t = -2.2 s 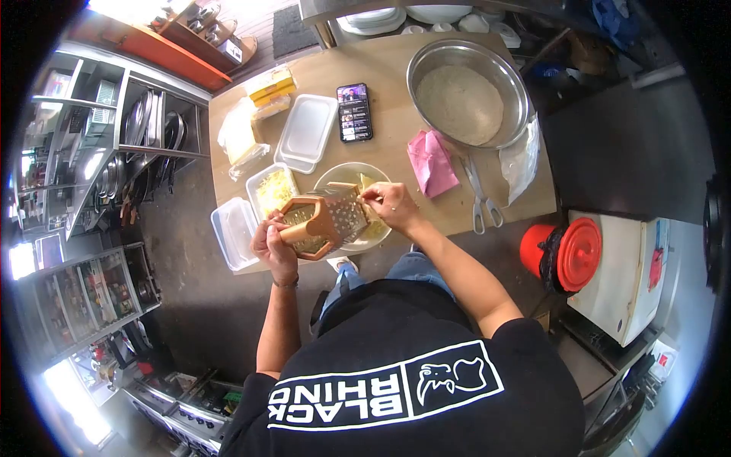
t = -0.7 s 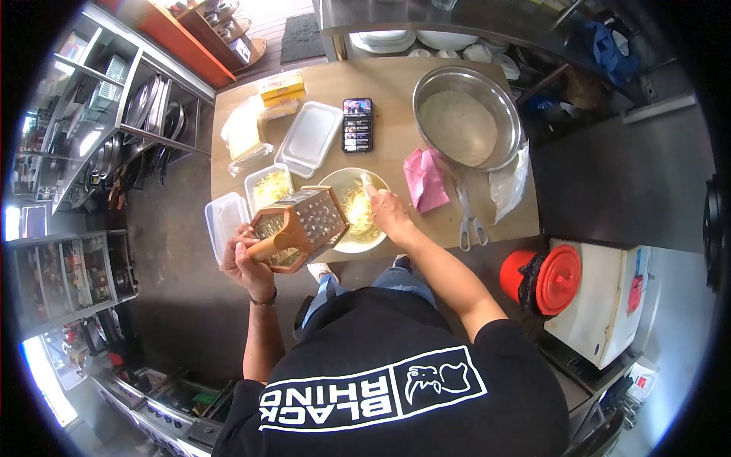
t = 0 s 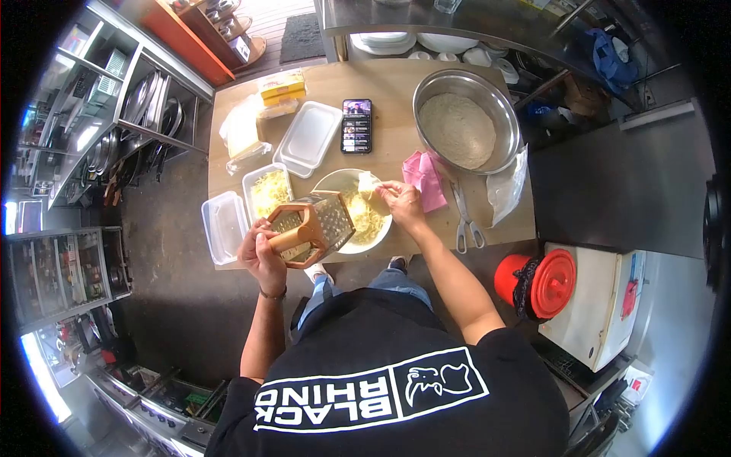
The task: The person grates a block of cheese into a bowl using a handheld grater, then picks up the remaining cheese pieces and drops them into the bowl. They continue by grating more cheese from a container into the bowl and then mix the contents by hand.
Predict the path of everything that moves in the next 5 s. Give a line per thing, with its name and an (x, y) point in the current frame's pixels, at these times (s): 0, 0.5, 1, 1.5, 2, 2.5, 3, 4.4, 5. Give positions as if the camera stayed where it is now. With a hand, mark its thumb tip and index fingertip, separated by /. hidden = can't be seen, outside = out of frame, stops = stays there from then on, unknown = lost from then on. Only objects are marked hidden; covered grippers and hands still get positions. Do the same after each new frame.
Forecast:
hexagonal grater with orange handle: (307, 228) (307, 228) (294, 228) (293, 233) (277, 243) (251, 263) (230, 272) (197, 288) (198, 283)
small piece of cheese: (368, 183) (362, 198) (370, 185) stops
handful of shredded cheese: (362, 215) (362, 215) (362, 215) (362, 215) (353, 212) (352, 210) (350, 213) (267, 187) (273, 197)
left hand: (260, 236)/(276, 235) (261, 236)/(276, 236) (242, 246)/(258, 242) (239, 253)/(255, 250) (219, 270)/(234, 268) (204, 293)/(196, 293) (196, 294)/(178, 305) (165, 331)/(174, 322) (164, 323)/(173, 316)
right hand: (378, 189)/(379, 188) (372, 199)/(367, 194) (361, 224)/(354, 219) (366, 209)/(363, 204) (365, 213)/(364, 196) (353, 212)/(349, 199) (346, 208)/(344, 199) (263, 193)/(254, 180) (265, 208)/(258, 192)

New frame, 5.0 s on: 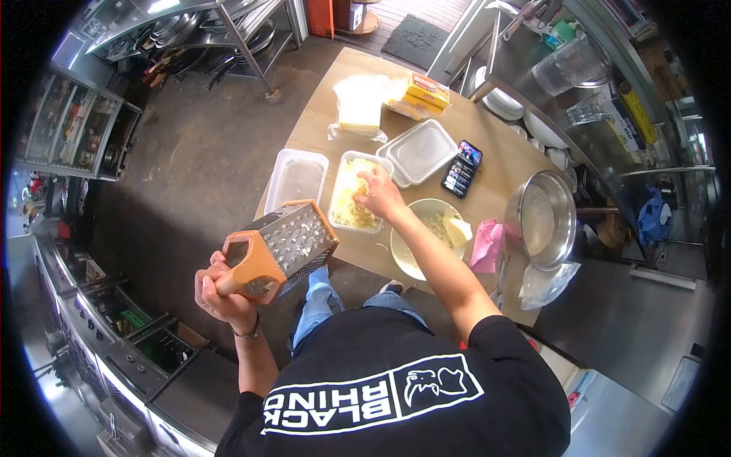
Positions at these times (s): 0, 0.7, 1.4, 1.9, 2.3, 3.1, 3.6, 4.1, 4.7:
hexagonal grater with orange handle: (278, 251) (282, 248) (296, 248) (329, 248) (335, 239) (313, 252) (320, 261) (310, 261) (402, 257)
left hand: (205, 279)/(222, 275) (225, 275)/(219, 271) (224, 273)/(239, 269) (268, 259)/(249, 256) (270, 248)/(251, 252) (247, 269)/(232, 276) (261, 275)/(242, 279) (251, 278)/(232, 281) (335, 250)/(336, 245)
right hand: (359, 197)/(359, 178) (363, 192)/(361, 193) (365, 192)/(363, 189) (451, 243)/(452, 237) (388, 268)/(384, 263) (425, 241)/(423, 240) (394, 192)/(396, 198) (412, 191)/(414, 195) (478, 269)/(477, 267)

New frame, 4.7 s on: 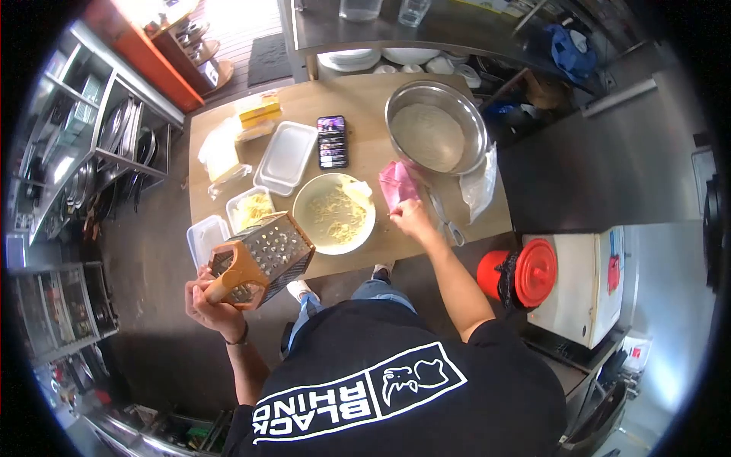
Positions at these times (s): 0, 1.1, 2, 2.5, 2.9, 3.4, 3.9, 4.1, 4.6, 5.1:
hexagonal grater with orange handle: (260, 259) (273, 260) (316, 212) (327, 201) (331, 206) (332, 210) (321, 208) (328, 214) (342, 216) (335, 217)
left hand: (203, 285)/(200, 281) (209, 284)/(225, 283) (277, 209)/(285, 207) (282, 196)/(291, 204) (288, 200)/(296, 205) (289, 215)/(296, 217) (281, 217)/(283, 201) (282, 223)/(294, 223) (308, 212)/(319, 215) (300, 208)/(307, 212)
right hand: (394, 216)/(392, 214) (373, 209)/(377, 202) (352, 211)/(356, 199) (353, 197)/(354, 192) (351, 207)/(354, 198) (354, 207)/(353, 198) (354, 197)/(355, 197) (361, 194)/(362, 188) (369, 211)/(367, 197) (356, 208)/(356, 202)

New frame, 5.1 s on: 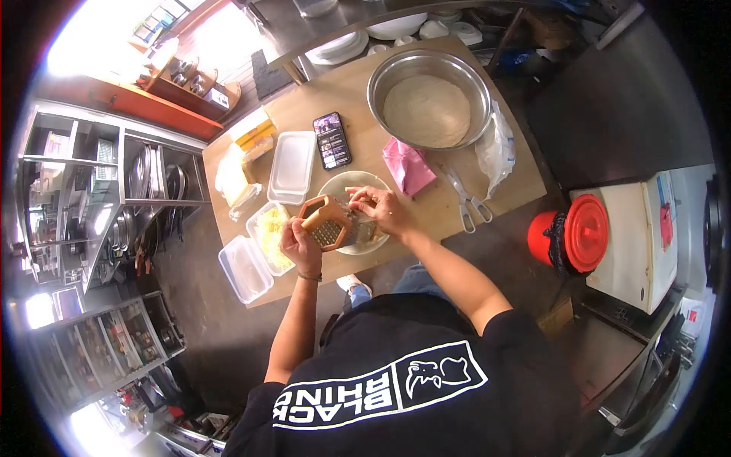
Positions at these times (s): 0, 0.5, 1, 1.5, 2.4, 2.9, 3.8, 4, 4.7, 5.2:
small piece of cheese: (358, 203) (343, 207) hidden hidden hidden hidden hidden (363, 197) (367, 203) (369, 207)
right hand: (353, 208)/(353, 201) (347, 237)/(348, 200) (335, 243)/(335, 201) (354, 229)/(351, 202) (353, 231)/(350, 201) (359, 208)/(363, 197) (365, 213)/(366, 199) (364, 197)/(366, 197) (364, 221)/(360, 200) (368, 219)/(369, 208)

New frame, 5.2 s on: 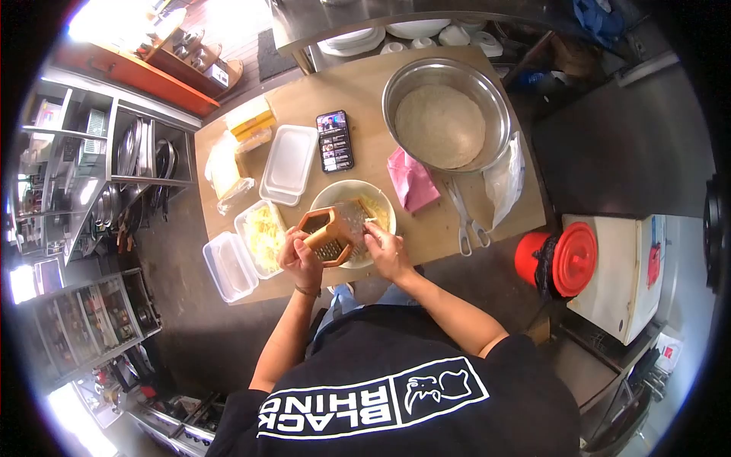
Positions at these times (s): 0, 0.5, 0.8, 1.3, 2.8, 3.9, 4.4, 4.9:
small piece of cheese: (370, 224) (362, 221) (352, 211) hidden hidden hidden hidden hidden
left hand: (297, 237)/(307, 238) (296, 237)/(307, 237) (297, 237)/(307, 238) (297, 238)/(307, 236) (278, 240)/(292, 239) (310, 229)/(316, 231) stops
right hand: (367, 236)/(368, 223) (366, 222)/(359, 222) (363, 222)/(356, 208) (363, 238)/(357, 213) (377, 226)/(376, 212) (353, 202)/(357, 203) (356, 204)/(356, 206) (358, 205)/(359, 211)

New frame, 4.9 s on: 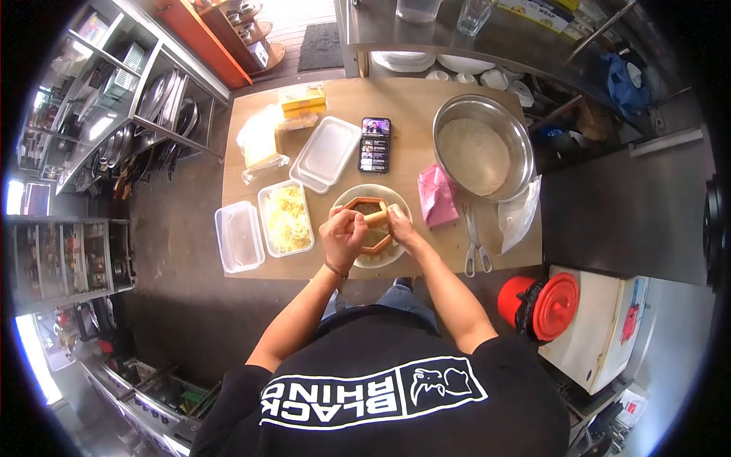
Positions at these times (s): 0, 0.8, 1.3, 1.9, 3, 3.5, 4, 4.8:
hexagonal grater with orange handle: (368, 224) (367, 223) (366, 226) (366, 224) (366, 223) (367, 225) (355, 232) (348, 232)
left hand: (357, 215)/(357, 220) (359, 214)/(358, 221) (358, 217)/(358, 222) (361, 218)/(359, 223) (361, 215)/(359, 219) (356, 214)/(358, 219) (319, 222)/(326, 227) (326, 224)/(330, 230)
right hand: (387, 207)/(384, 213) (390, 206)/(386, 207) (385, 212)/(382, 211) (387, 211)/(383, 216) (388, 203)/(381, 207) (395, 209)/(390, 207) (390, 232)/(385, 214) (383, 228)/(384, 225)

